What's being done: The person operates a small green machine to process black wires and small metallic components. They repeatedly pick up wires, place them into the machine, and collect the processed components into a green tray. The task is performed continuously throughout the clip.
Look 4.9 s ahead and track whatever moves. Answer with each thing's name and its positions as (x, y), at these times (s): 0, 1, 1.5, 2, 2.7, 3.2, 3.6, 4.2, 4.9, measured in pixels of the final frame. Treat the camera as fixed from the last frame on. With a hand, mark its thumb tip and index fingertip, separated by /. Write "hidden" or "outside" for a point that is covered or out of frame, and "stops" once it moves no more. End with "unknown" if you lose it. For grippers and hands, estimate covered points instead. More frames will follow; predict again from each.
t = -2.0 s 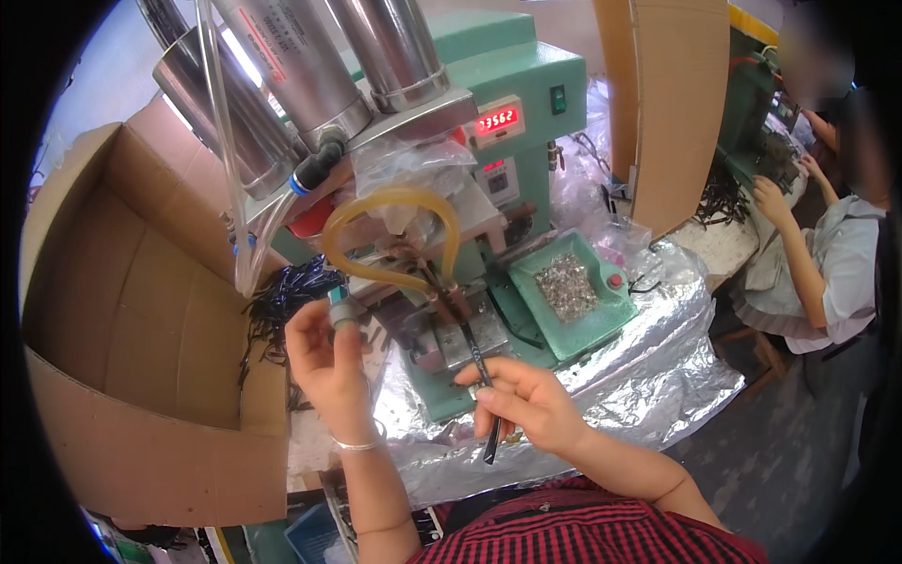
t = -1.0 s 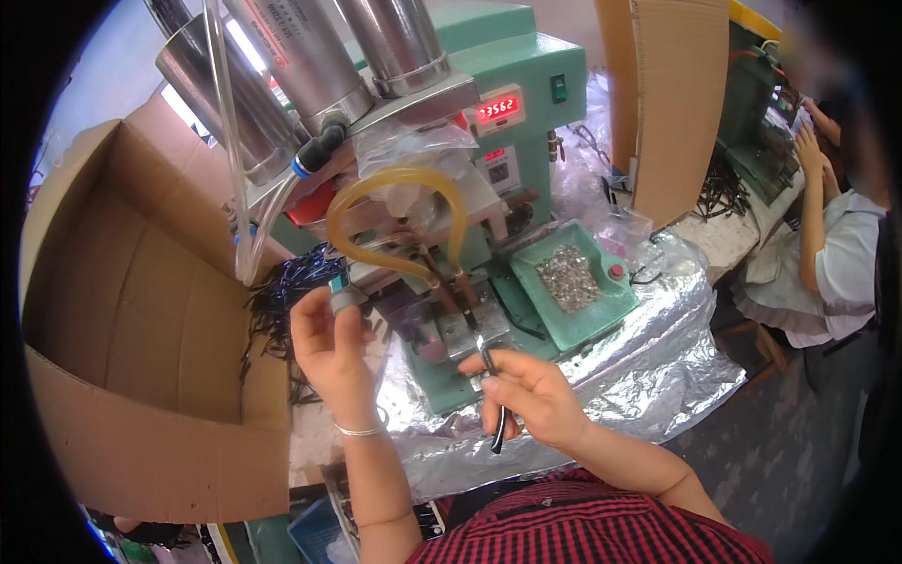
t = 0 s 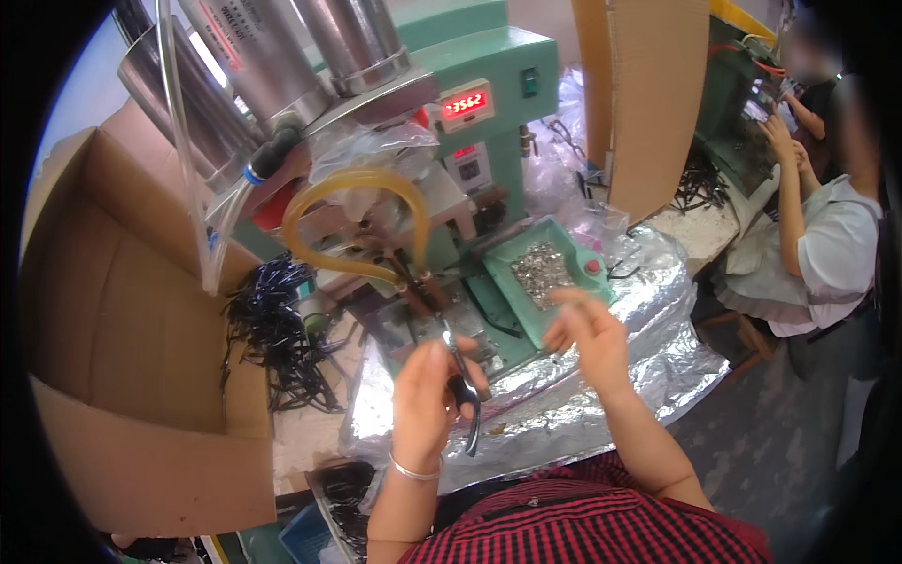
left hand: (431, 344)/(465, 349) (449, 324)/(474, 333) (449, 324)/(473, 334) (450, 323)/(472, 334) (450, 323)/(472, 334) (448, 326)/(471, 335) (449, 325)/(471, 334) (451, 331)/(476, 342) (520, 370)/(527, 387)
right hand: (566, 311)/(554, 296) (600, 256)/(596, 264) (601, 258)/(593, 264) (602, 259)/(594, 265) (605, 253)/(595, 265) (604, 260)/(593, 266) (600, 260)/(595, 262) (596, 261)/(593, 262) (583, 260)/(587, 253)

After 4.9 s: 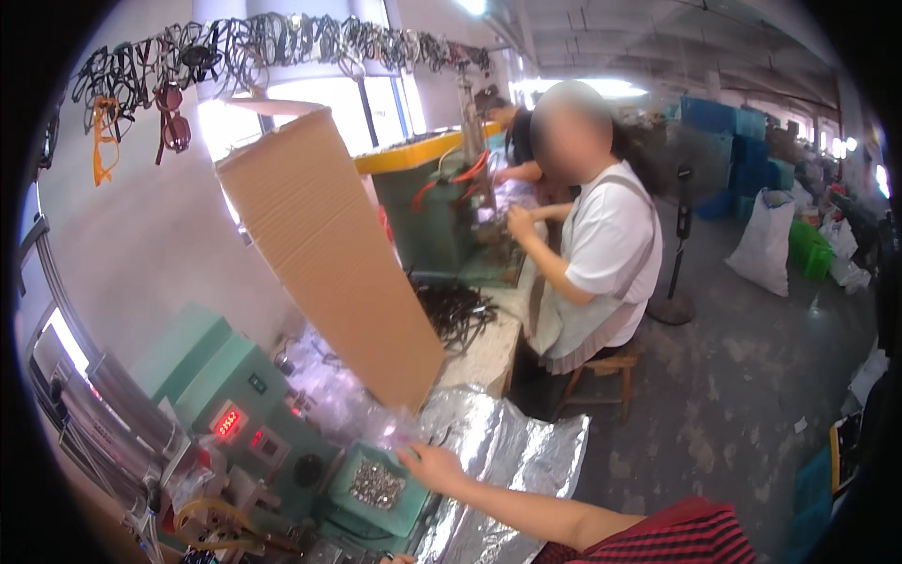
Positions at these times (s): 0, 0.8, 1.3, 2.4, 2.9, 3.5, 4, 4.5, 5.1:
left hand: (398, 557)/outside outside outside outside outside outside outside outside outside
right hand: (400, 452)/(404, 442) (399, 451)/(400, 452) (399, 451)/(402, 447) (397, 521)/(387, 522) outside outside outside outside (367, 556)/(362, 562)

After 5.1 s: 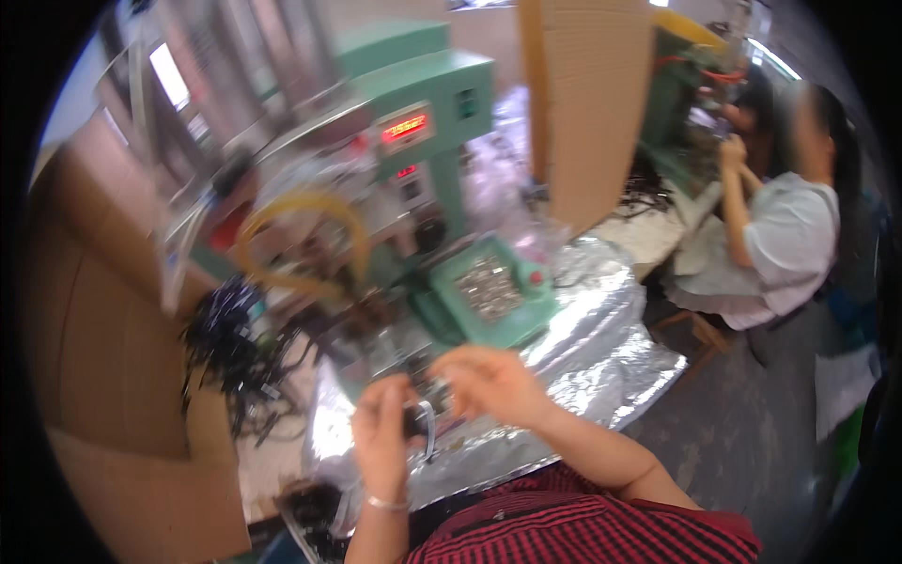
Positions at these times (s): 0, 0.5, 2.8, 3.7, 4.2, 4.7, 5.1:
black eyeglass temple arm: (426, 409) (419, 371) (414, 383) stops
left hand: (387, 385)/(402, 378) (394, 337)/(423, 333) (396, 334)/(416, 340) stops
right hand: (452, 366)/(437, 369) (560, 273)/(561, 260) (549, 269)/(546, 266) stops

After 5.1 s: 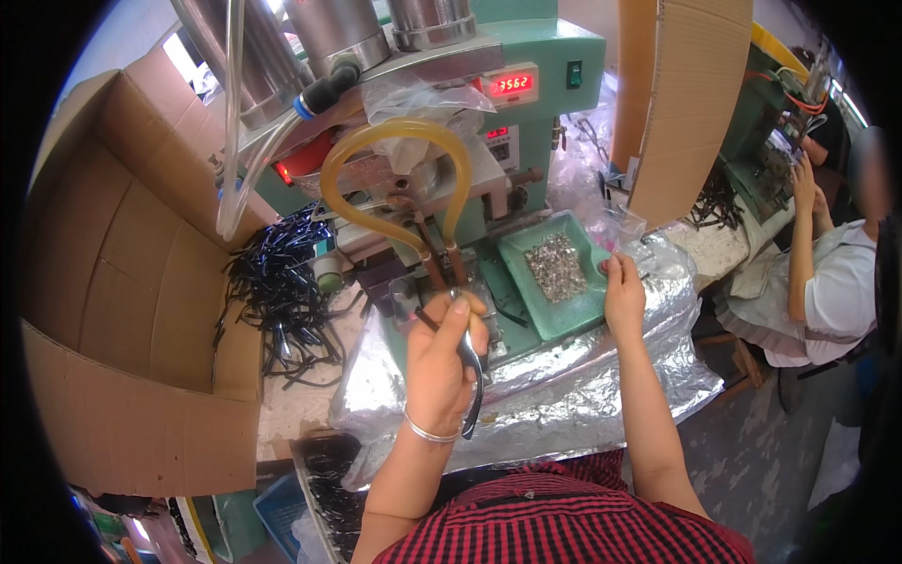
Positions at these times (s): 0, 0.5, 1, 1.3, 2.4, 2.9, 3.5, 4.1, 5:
black eyeglass temple arm: (471, 355) (473, 355) (474, 356) hidden hidden hidden (469, 353) (450, 337) (452, 328)
right hand: (613, 262)/(610, 258) (612, 262)/(610, 256) (612, 262)/(610, 256) (613, 262)/(610, 257) (588, 265)/(598, 255) (592, 263)/(602, 254) (612, 263)/(610, 257) (600, 265)/(602, 256) (599, 265)/(601, 259)

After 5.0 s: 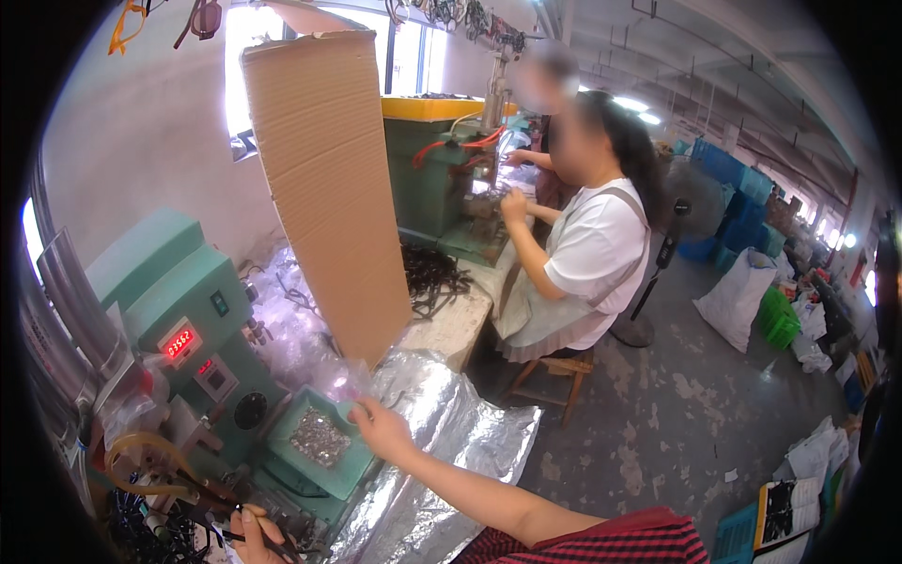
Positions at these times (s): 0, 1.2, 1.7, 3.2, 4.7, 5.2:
black eyeglass temple arm: (262, 530) hidden (281, 532) (283, 532) (286, 543) (285, 540)
small dark hex key: (233, 536) hidden (250, 532) (164, 557) (249, 538) (248, 536)
left hand: (246, 510)/(261, 512) (252, 507)/(261, 513) (257, 507)/(274, 509) (175, 526)/(155, 528) (254, 511)/(277, 515) (255, 511)/(277, 515)
right hand: (356, 410)/(358, 403) (355, 410)/(362, 395) (364, 403)/(364, 397) (281, 533)/(289, 540) (364, 403)/(363, 401) (364, 403)/(365, 404)

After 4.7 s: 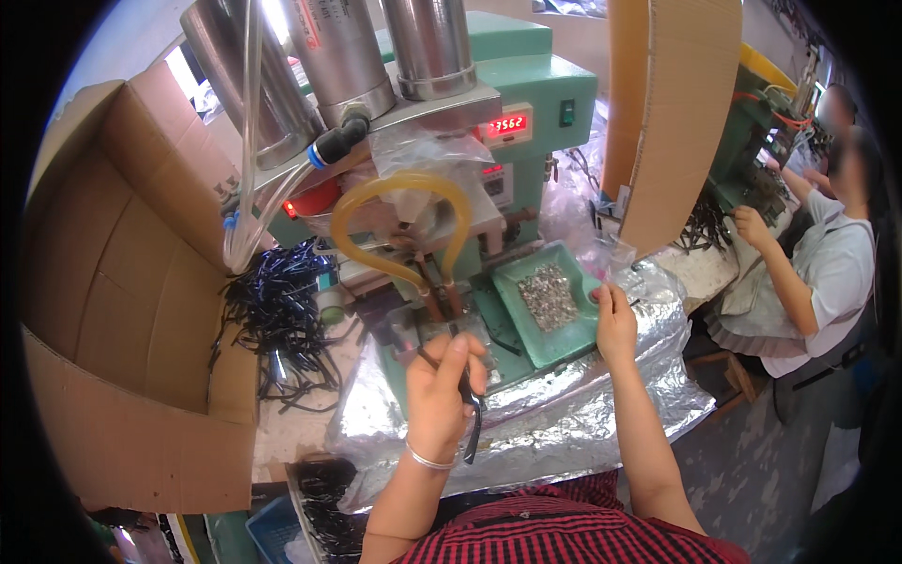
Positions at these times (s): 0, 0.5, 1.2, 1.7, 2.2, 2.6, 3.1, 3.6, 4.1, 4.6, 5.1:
black eyeglass temple arm: (467, 384) (468, 380) (465, 380) (466, 378) (469, 379) (487, 394) (482, 386) (480, 380) (479, 381) (476, 384) (473, 375)
small dark hex key: (428, 360) (428, 357) (427, 357) (428, 356) (431, 358) (438, 380) (308, 349) (303, 339) (304, 336) (322, 387) (434, 351)
left hand: (459, 336)/(480, 351) (461, 336)/(480, 351) (459, 338)/(480, 352) (459, 336)/(480, 351) (460, 337)/(480, 351) (469, 359)/(494, 357) (351, 321)/(325, 321) (339, 303)/(314, 311) (333, 303)/(320, 308) (350, 350)/(356, 352) (462, 332)/(492, 337)
right hand: (606, 290)/(601, 288) (605, 291)/(601, 291) (605, 290)/(598, 293) (606, 291)/(598, 293) (607, 290)/(599, 292) (542, 358)/(540, 353) (477, 370)/(472, 382) (473, 365)/(467, 379) (472, 365)/(466, 381) (471, 366)/(465, 379) (609, 290)/(609, 282)

